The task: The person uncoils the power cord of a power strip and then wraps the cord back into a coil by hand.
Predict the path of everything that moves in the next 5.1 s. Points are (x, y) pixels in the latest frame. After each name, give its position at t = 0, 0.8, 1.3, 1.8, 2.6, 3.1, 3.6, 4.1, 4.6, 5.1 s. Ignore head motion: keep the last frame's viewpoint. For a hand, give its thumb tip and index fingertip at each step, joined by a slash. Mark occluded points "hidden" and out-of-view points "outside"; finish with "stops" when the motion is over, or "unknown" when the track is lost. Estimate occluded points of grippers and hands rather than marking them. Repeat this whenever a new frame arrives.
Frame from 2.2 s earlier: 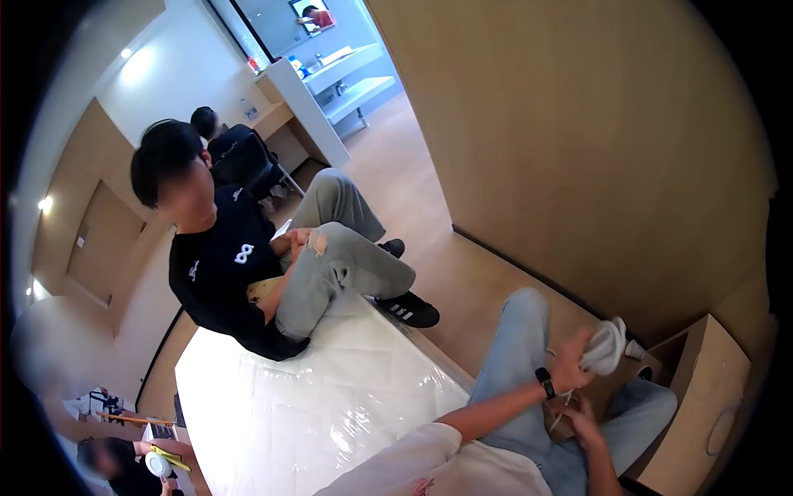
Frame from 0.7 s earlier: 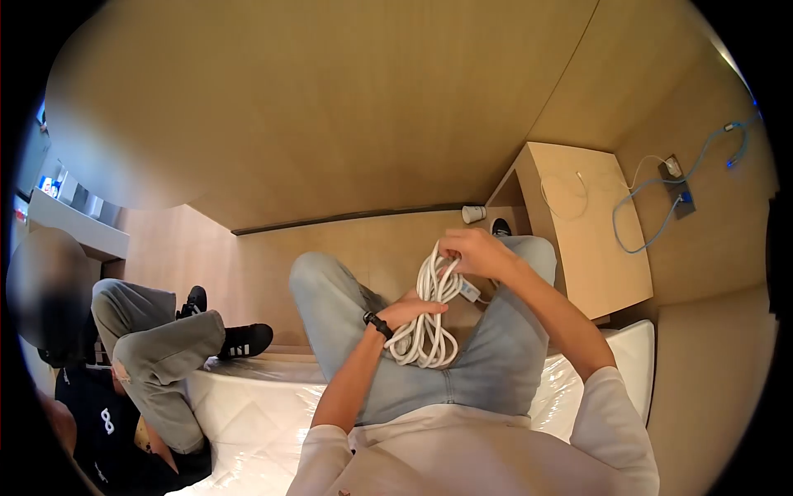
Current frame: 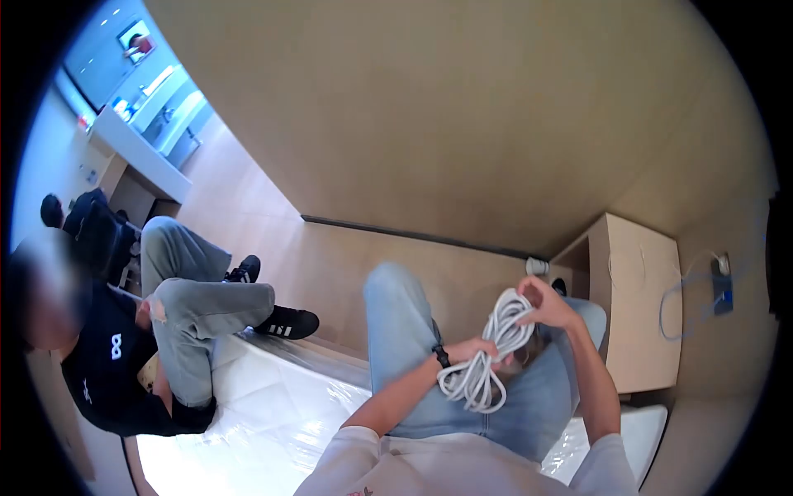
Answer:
white power strip with cord: (489, 352) (497, 356) (494, 329) (464, 315) (522, 314) (524, 327) (514, 330) (518, 319) (485, 320) (485, 331)
left hand: (497, 355)/(512, 350) (500, 367)/(515, 350) (498, 347)/(507, 314) (470, 322)/(478, 292) (512, 341)/(501, 300) outside/(309, 480) unknown
right hand: (519, 321)/(520, 294) (521, 266)/(533, 287) (503, 301)/(494, 305) (484, 330)/(473, 340) (480, 376)/(479, 354) (492, 354)/(494, 335) (484, 361)/(489, 336) (484, 356)/(490, 339) (474, 355)/(482, 337) (480, 315)/(492, 280)

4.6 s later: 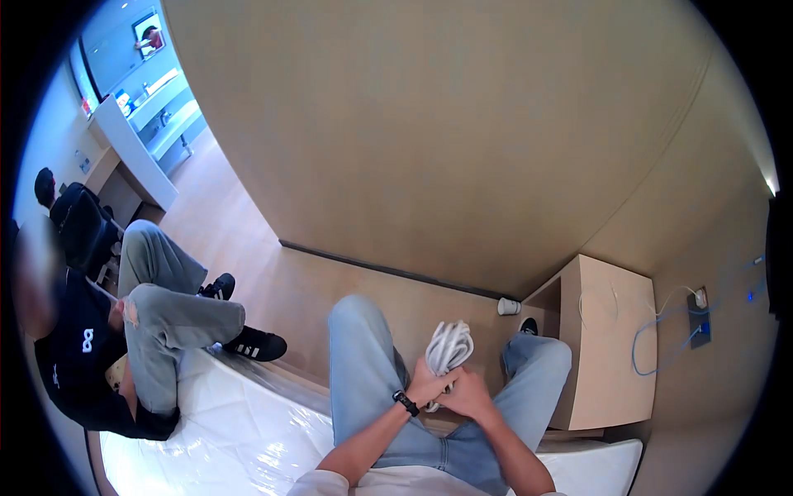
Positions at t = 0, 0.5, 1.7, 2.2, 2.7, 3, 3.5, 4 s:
white power strip with cord: (447, 356) (446, 367) (415, 305) (439, 320) (440, 379) (433, 396) (444, 375) (442, 370)
left hand: (460, 369)/(453, 344) (459, 373)/(455, 350) (426, 307)/(419, 295) (450, 326)/(442, 299) (460, 382)/(467, 365) (449, 403)/(452, 410) (446, 399)/(451, 405) (442, 385)/(458, 376)
right hand: (435, 390)/(444, 373) (439, 350)/(452, 316) (445, 381)/(440, 378) (472, 353)/(465, 349) (457, 354)/(463, 346) (452, 375)/(455, 363) (487, 339)/(486, 337) (476, 342)/(477, 324)

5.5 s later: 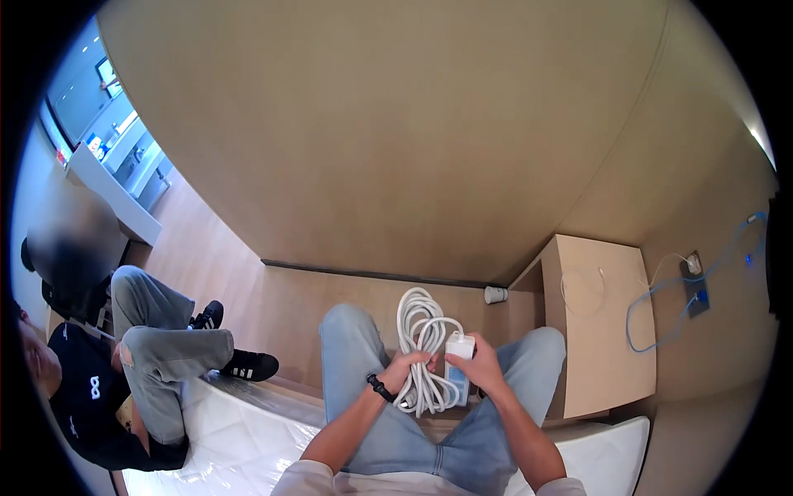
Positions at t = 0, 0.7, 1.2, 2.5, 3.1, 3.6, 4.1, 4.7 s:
white power strip with cord: (425, 355) (424, 349) (405, 328) (408, 344) (407, 343) (441, 353) (442, 345) (412, 329)
left hand: (427, 356)/(432, 353) (434, 343)/(430, 340) (399, 320)/(415, 313) (416, 334)/(413, 328) (395, 328)/(418, 320) (436, 357)/(441, 333) (447, 333)/(440, 314) (375, 295)/(399, 298)
right hand: (448, 357)/(460, 343) (454, 366)/(456, 360) (436, 382)/(436, 376) (457, 360)/(461, 363) (466, 353)/(475, 336) (457, 354)/(457, 334) (486, 333)/(489, 327) (514, 343)/(518, 336)

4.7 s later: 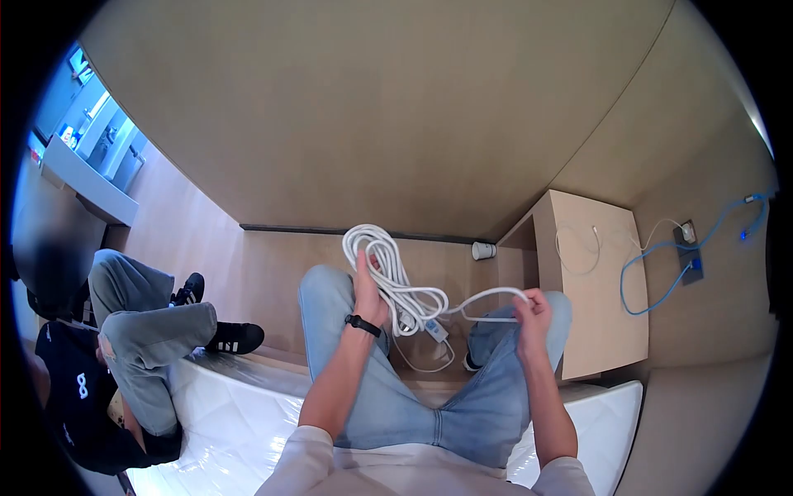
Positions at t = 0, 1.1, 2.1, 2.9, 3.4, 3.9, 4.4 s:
white power strip with cord: (399, 288) (465, 304) (459, 307) (447, 313) (417, 321) (414, 316) (408, 317)
left hand: (357, 252)/(384, 253) (402, 278)/(424, 279) (412, 296)/(431, 292) (392, 279)/(410, 278) (363, 271)/(377, 278) (405, 279)/(407, 297) (384, 274)/(394, 293)
right hand: (511, 302)/(515, 294) (477, 283)/(481, 276) (475, 298)/(469, 277) (464, 301)/(462, 279) (454, 312)/(446, 322) (465, 268)/(458, 277) (420, 322)/(422, 321)

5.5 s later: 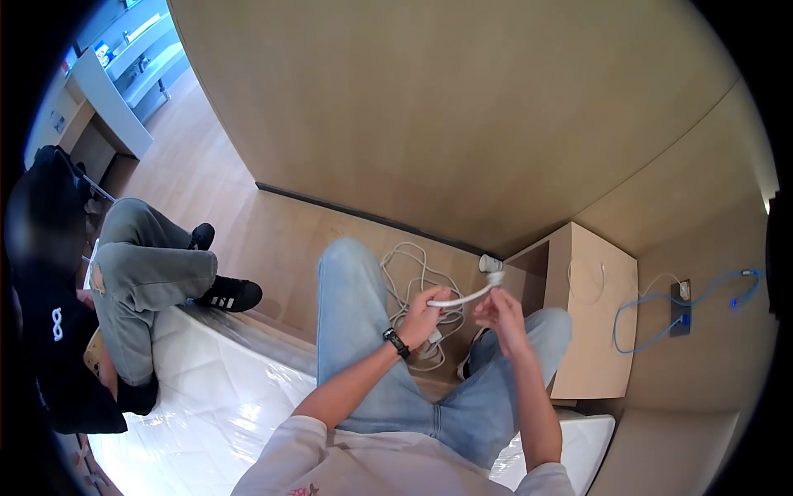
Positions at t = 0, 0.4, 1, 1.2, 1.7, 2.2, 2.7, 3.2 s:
left hand: (449, 293)/(449, 307) (434, 280)/(440, 297) (473, 332)/(474, 298) (466, 326)/(463, 299) (461, 322)/(453, 311) (460, 319)/(463, 297) (453, 298)/(461, 282) (470, 332)/(469, 286)
right hand: (496, 289)/(493, 296) (431, 345)/(433, 306) (490, 287)/(482, 297) (481, 288)/(474, 298) (502, 290)/(512, 283) (466, 309)/(462, 297) (449, 311)/(453, 296) (472, 297)/(465, 290)

